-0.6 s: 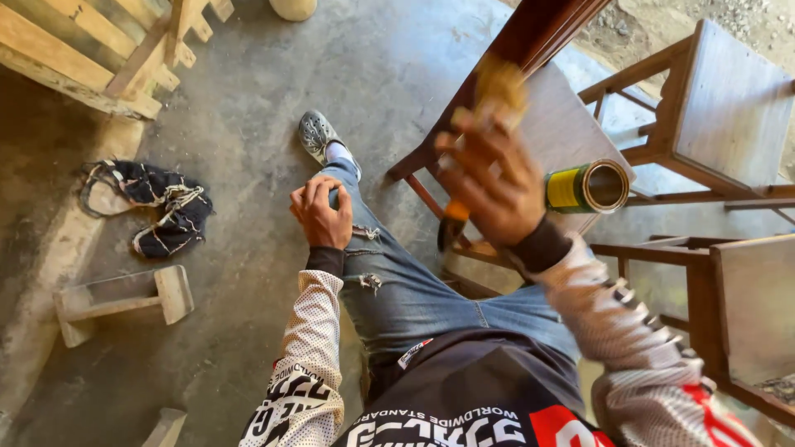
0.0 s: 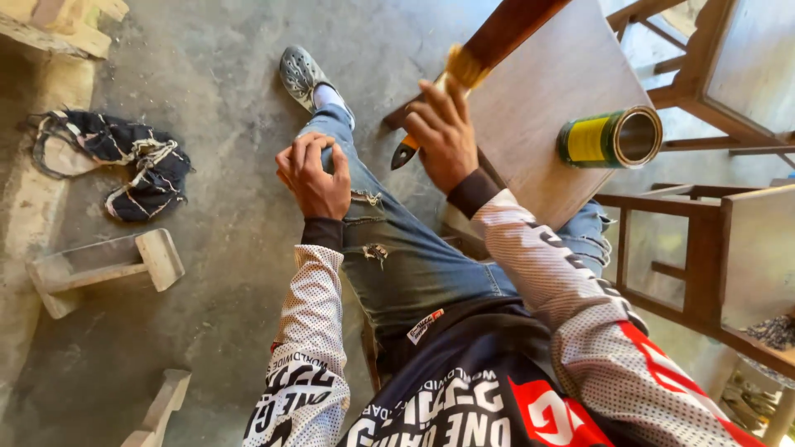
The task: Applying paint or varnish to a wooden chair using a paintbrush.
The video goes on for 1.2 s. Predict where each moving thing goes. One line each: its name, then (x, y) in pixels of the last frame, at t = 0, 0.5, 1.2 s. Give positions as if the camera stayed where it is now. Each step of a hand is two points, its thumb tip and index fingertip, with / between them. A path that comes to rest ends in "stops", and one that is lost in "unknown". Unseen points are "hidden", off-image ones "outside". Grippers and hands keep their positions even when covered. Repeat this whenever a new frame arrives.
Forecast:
paintbrush with orange and black handle: (437, 106) (396, 134) (415, 118)
right hand: (408, 117)/(411, 121) (387, 136)/(382, 145) (401, 128)/(408, 135)

